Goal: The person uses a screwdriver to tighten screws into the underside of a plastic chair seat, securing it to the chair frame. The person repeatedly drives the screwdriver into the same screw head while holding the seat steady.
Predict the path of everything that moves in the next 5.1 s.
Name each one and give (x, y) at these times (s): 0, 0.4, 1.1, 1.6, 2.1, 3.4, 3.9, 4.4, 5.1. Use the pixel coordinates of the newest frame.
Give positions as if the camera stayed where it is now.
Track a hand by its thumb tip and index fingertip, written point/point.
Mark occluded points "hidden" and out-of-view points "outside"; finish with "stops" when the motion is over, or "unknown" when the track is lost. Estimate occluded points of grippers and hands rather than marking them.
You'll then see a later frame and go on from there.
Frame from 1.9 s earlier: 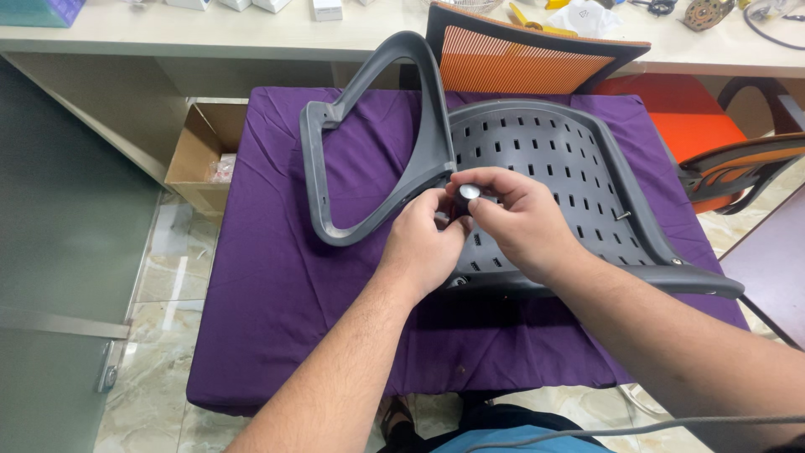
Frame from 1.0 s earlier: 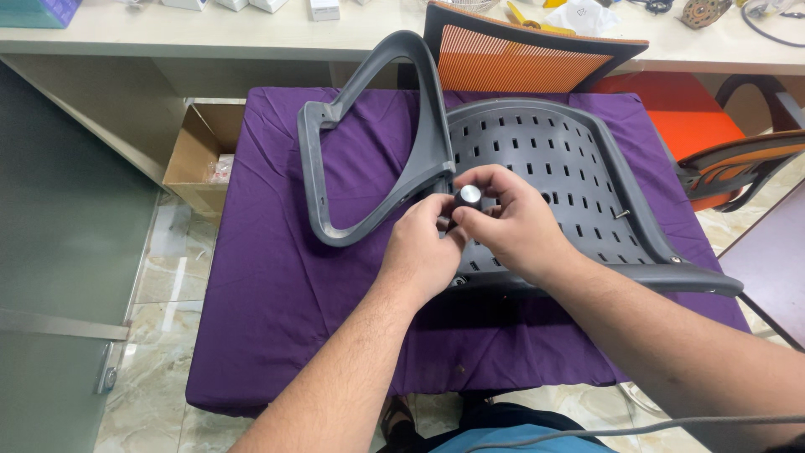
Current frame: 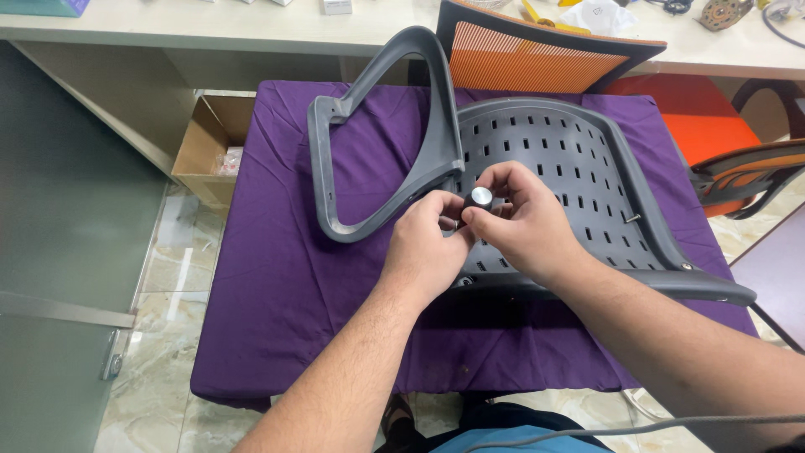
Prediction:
screwdriver with dark red handle and silver cap: (474, 208) (473, 206) (472, 208) (461, 210) (456, 213) (457, 211) (457, 215) (456, 214) (449, 219)
left hand: (476, 228)/(462, 209) (476, 225)/(467, 203) (476, 224)/(463, 205) (470, 225)/(456, 207) (466, 233)/(448, 217) (466, 228)/(452, 210) (468, 228)/(456, 209) (465, 235)/(447, 217) (468, 237)/(442, 215)
right hand: (469, 213)/(475, 190) (468, 220)/(466, 189) (465, 221)/(464, 195) (467, 216)/(450, 197) (457, 224)/(451, 197) (460, 216)/(442, 195) (458, 220)/(441, 208) (455, 224)/(449, 200) (452, 229)/(441, 205)

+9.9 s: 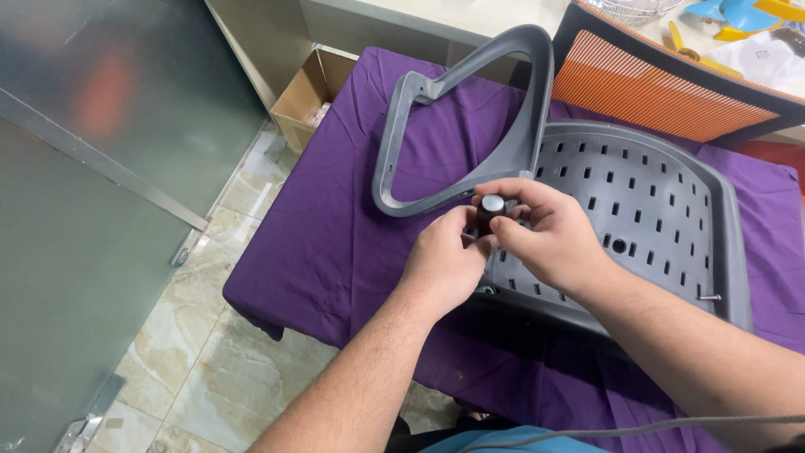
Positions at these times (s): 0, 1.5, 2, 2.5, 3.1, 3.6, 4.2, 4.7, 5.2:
screwdriver with dark red handle and silver cap: (488, 216) (502, 228) (512, 212) (540, 213) (548, 230) (543, 232) (552, 229) (569, 227) (569, 229)
left hand: (498, 237)/(488, 220) (479, 251)/(480, 224) (502, 234)/(501, 211) (473, 273)/(462, 259) (475, 257)/(474, 229) (454, 241)/(463, 238) (488, 240)/(484, 237) (494, 265)/(498, 260) (495, 268)/(501, 257)
right hand: (495, 226)/(481, 196) (508, 232)/(497, 207) (488, 227)/(519, 199) (545, 205)/(555, 190) (540, 226)/(557, 211) (542, 228)/(553, 213) (553, 228)/(567, 213) (563, 226)/(577, 210) (573, 226)/(579, 214)

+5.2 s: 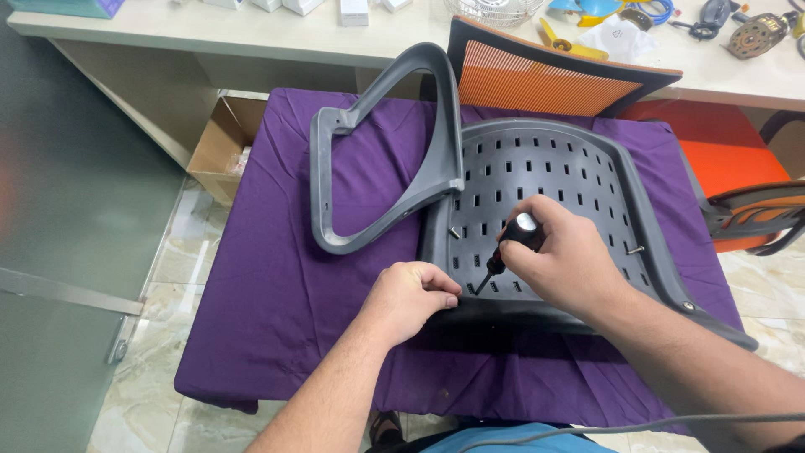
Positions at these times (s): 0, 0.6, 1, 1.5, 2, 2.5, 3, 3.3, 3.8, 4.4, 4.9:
screwdriver with dark red handle and silver cap: (507, 248) (510, 235) (510, 239) (508, 241) (509, 246) (511, 249) (508, 251) (502, 256) (488, 246) (478, 243) (484, 240)
left hand: (455, 300)/(457, 288) (461, 305)/(455, 299) (463, 311)/(453, 304) (462, 309)/(460, 305) (462, 310)/(460, 307) (464, 311)/(461, 306) (457, 308)/(466, 309) (460, 312)/(467, 308) (491, 275)/(491, 258) (478, 244)/(484, 237) (499, 259)/(488, 234)
right hand: (509, 245)/(510, 232) (522, 216)/(524, 202) (520, 220)/(520, 206) (517, 223)/(517, 206) (517, 227)/(519, 211) (520, 227)/(522, 212) (525, 235)/(525, 218) (504, 235)/(513, 215) (497, 233)/(485, 198) (493, 233)/(474, 182) (496, 225)/(497, 191)

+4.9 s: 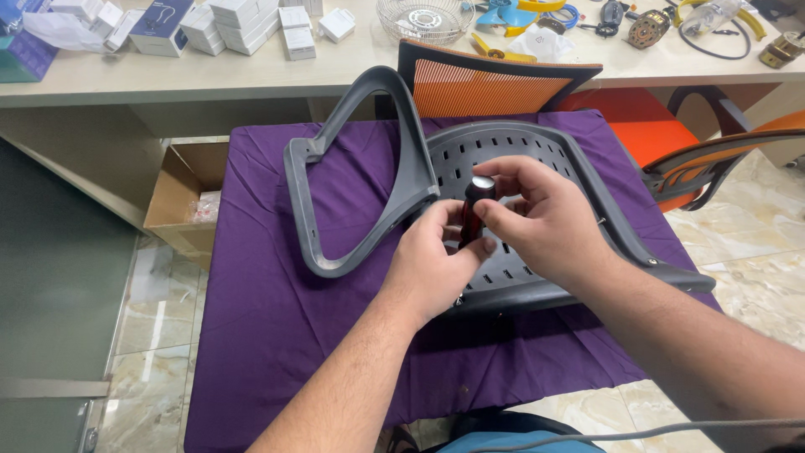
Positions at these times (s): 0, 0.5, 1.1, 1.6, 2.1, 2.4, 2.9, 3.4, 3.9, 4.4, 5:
left hand: (490, 239)/(475, 218) (488, 243)/(480, 228) (490, 248)/(473, 236) (481, 241)/(472, 225) (490, 242)/(474, 224) (489, 235)/(477, 217) (485, 238)/(480, 224) (485, 253)/(469, 234) (486, 253)/(479, 235) stops
right hand: (482, 208)/(477, 176) (495, 203)/(480, 176) (482, 207)/(477, 182) (497, 204)/(479, 182) (481, 204)/(477, 188) (489, 201)/(477, 189) (494, 209)/(471, 188) (479, 226)/(475, 202) (485, 231)/(470, 199) (493, 211)/(471, 199) (496, 217)/(476, 194)

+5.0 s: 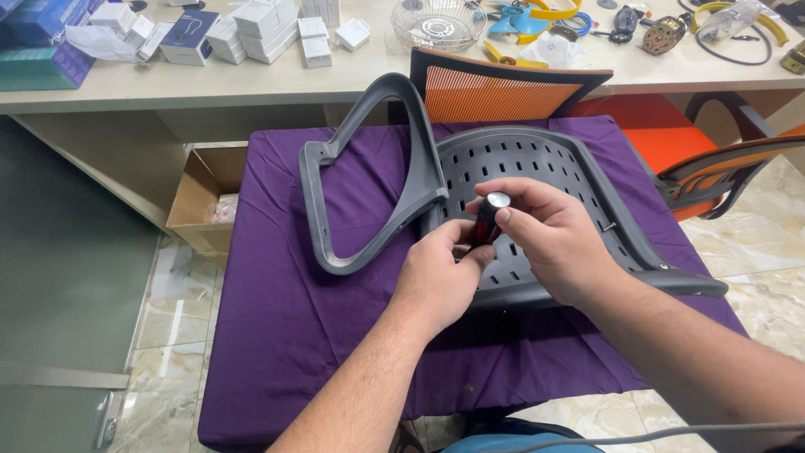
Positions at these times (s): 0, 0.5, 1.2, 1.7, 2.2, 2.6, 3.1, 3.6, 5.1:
right hand: (502, 216)/(483, 193) (487, 229)/(484, 197) (491, 222)/(485, 197) (500, 221)/(477, 200) (490, 219)/(481, 205) (497, 231)/(483, 199) (495, 229)/(482, 205) (488, 231)/(485, 202) (497, 237)/(474, 206)

